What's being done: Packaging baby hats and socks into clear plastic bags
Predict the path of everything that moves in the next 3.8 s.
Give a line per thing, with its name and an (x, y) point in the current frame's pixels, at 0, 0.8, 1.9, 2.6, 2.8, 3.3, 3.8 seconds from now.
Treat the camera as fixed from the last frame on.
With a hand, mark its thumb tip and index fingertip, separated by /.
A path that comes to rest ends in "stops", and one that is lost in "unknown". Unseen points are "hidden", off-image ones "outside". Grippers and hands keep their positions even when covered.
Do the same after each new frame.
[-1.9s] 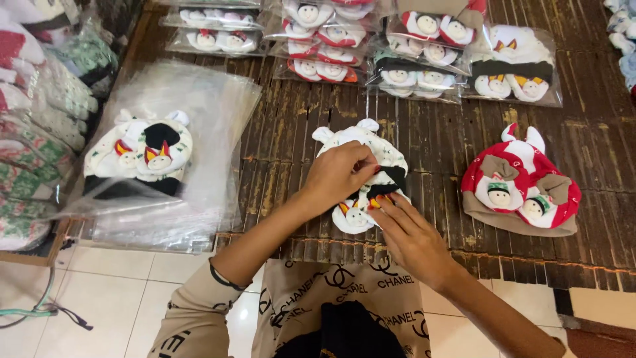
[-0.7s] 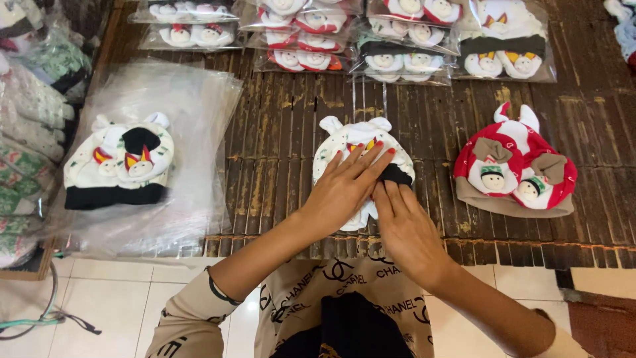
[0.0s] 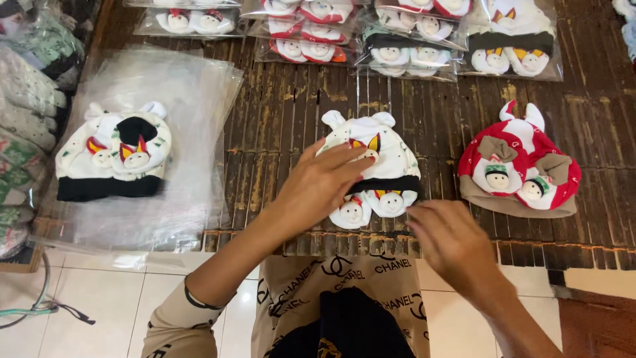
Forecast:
white baby sock with animal face: (391, 203) (394, 202) (384, 204) (389, 211) (384, 212) stops
clear plastic bag: hidden hidden hidden hidden hidden (173, 158) (155, 157)
left hand: (354, 180)/(370, 162) (337, 192)/(366, 184) (366, 191)/(392, 176) (370, 190)/(391, 157) (371, 190)/(383, 160) (220, 175)/(204, 153) (158, 164)/(166, 159)
right hand: (412, 225)/(413, 209) (390, 222)/(386, 211) (392, 212)/(388, 198) (395, 229)/(392, 209) (398, 229)/(393, 211) (374, 238)/(369, 201) (384, 240)/(378, 199)

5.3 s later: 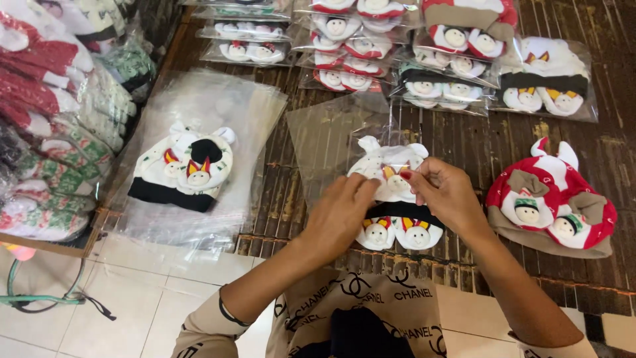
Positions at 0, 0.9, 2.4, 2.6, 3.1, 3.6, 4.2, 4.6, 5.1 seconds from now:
white baby hat with black brim: (396, 186) (402, 184) (532, 192) (481, 168) (414, 200) (474, 173) (495, 171) (400, 168) (374, 199)
white baby sock with animal face: (376, 233) (381, 226) (559, 269) (473, 250) (410, 249) (486, 235) (499, 228) (417, 237) (379, 244)
white baby sock with animal face: (417, 234) hidden (611, 235) (594, 228) (556, 212) (522, 199) (556, 194) hidden hidden
clear plastic bag: (343, 149) (363, 156) (363, 161) (356, 152) (346, 156) (353, 151) (345, 148) (327, 135) (341, 140)
left hand: (374, 200)/(377, 182) (371, 164)/(381, 164) (379, 217)/(381, 211) (366, 201)/(377, 199) (367, 197)/(376, 184) (351, 213)/(366, 200) (335, 207)/(342, 193) (347, 180)/(353, 181) (349, 173)/(362, 164)
right hand: (409, 174)/(414, 188) (401, 227)/(378, 199) (581, 236)/(602, 203) (477, 226)/(484, 211) (426, 234)/(411, 203) (494, 189)/(502, 176) (530, 186)/(528, 171) (415, 195)/(415, 184) (396, 243)/(376, 212)

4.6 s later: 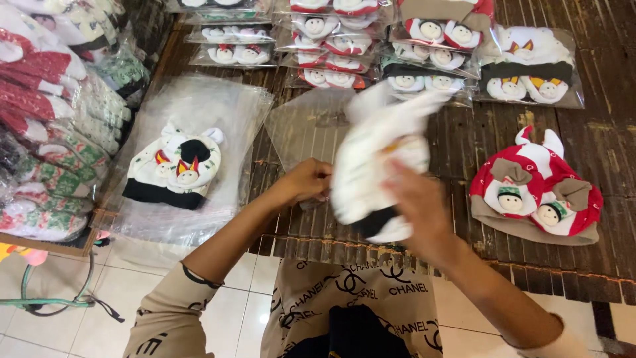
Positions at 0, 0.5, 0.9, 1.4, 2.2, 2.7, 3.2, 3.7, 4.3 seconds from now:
white baby hat with black brim: (380, 164) (360, 197) (359, 196) (367, 207) (376, 199) (368, 203) (368, 174) (373, 194) (365, 173)
white baby sock with animal face: (392, 231) (364, 240) (363, 241) (368, 254) (363, 252) (361, 257) (367, 225) (371, 252) (362, 221)
white baby sock with animal face: hidden hidden hidden (403, 243) (403, 242) (396, 249) (402, 209) (409, 234) (393, 214)
clear plastic bag: (313, 134) (323, 139) (321, 138) (333, 148) (347, 157) (338, 159) (334, 150) (348, 158) (348, 150)
left hand: (334, 178)/(341, 179) (331, 170)/(344, 162) (338, 171)/(353, 158) (345, 186)/(360, 167) (340, 207)/(361, 189) (330, 224)/(339, 196) (344, 224)/(352, 197) (348, 235)/(362, 208) (343, 222)/(348, 206)
right hand: (390, 189)/(385, 178) (381, 239)/(359, 208) (364, 279)/(345, 194) (357, 201)/(363, 204) (424, 197)/(431, 192) (388, 235)/(403, 188) (397, 195)/(402, 159) (406, 214)/(416, 181) (402, 229)/(390, 213)

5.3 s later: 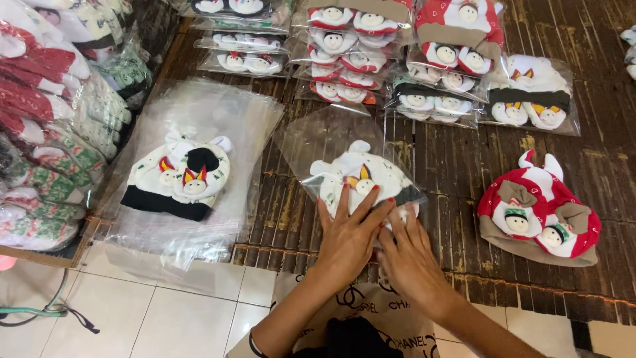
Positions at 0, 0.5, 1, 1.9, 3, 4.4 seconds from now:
white baby hat with black brim: (365, 189) (366, 195) (343, 168) (345, 164) (349, 162) (549, 74)
white baby sock with animal face: hidden hidden hidden (349, 204) (339, 200) (523, 111)
white baby sock with animal face: (407, 211) (413, 225) (384, 186) (379, 188) (376, 196) (562, 114)
clear plastic bag: (350, 171) (353, 176) (345, 178) (353, 180) (351, 169) (549, 85)
left hand: (376, 238)/(388, 202) (390, 249)/(399, 223) (381, 249)/(391, 222) (328, 222)/(327, 222) (302, 204)/(293, 186) (538, 151)/(547, 140)
right hand: (381, 256)/(382, 226) (373, 263)/(385, 231) (346, 218)/(348, 188) (406, 182)/(406, 184) (412, 192)/(407, 177) (572, 108)/(581, 90)

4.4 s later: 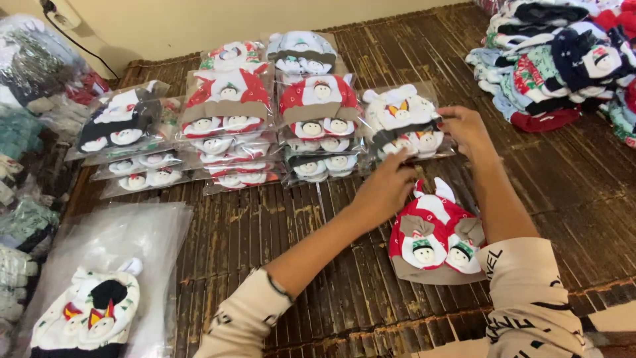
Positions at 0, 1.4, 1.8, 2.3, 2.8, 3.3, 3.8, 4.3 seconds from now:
white baby hat with black brim: (400, 114) (376, 127) stops
white baby sock with animal face: (396, 148) (380, 159) stops
white baby sock with animal face: (426, 141) (407, 152) stops
clear plastic bag: (405, 122) (384, 136) stops
red baby hat with tan brim: (437, 237) (298, 276) (300, 251) (298, 240) stops
red baby sock with snowman face: (421, 244) (284, 294) (290, 275) (290, 251) (288, 256) (284, 255) (304, 222) (355, 232)
red baby sock with snowman face: (464, 249) (317, 265) (320, 266) (316, 245) (325, 233) (352, 232) (342, 245) (342, 245)
left hand: (411, 186)/(414, 173) (269, 264)/(274, 253) (279, 267)/(272, 233) (279, 265)/(280, 262) (285, 297)/(278, 272) (276, 283)/(277, 285) (291, 278)/(284, 258) (284, 254)/(285, 247)
right hand: (440, 127)/(440, 111) (290, 334)/(270, 294) (325, 246)/(331, 232) (314, 247)/(311, 227) (347, 236)/(328, 224) (361, 260)/(350, 247) (328, 216)/(322, 214) (376, 228)/(368, 216)

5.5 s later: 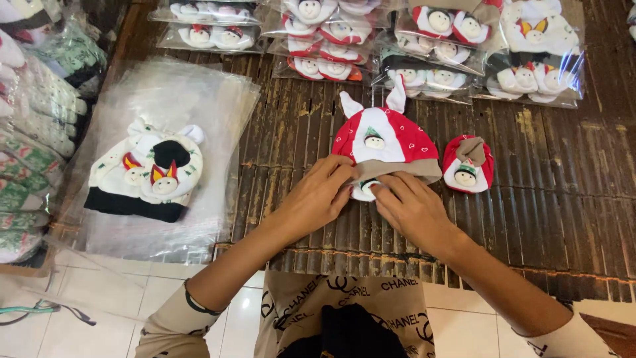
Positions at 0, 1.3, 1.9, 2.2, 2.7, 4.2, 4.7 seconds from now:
red baby sock with snowman face: (366, 188) (371, 199) (371, 199) (371, 199) (371, 199) (371, 199) (356, 197)
red baby sock with snowman face: (468, 164) (489, 155) (406, 188) (399, 186) (411, 185) (416, 194) (423, 191)
left hand: (346, 189)/(357, 176) (384, 178)/(391, 166) (398, 153)/(404, 150) (389, 170)/(393, 165) (370, 186)/(382, 173) (355, 184)/(373, 169) (347, 179)/(360, 169)
right hand: (374, 194)/(378, 190) (497, 154)/(492, 153) (401, 206)/(382, 191) (405, 194)/(396, 177) (435, 202)/(430, 190) (419, 208)/(412, 200) (366, 208)/(365, 196)

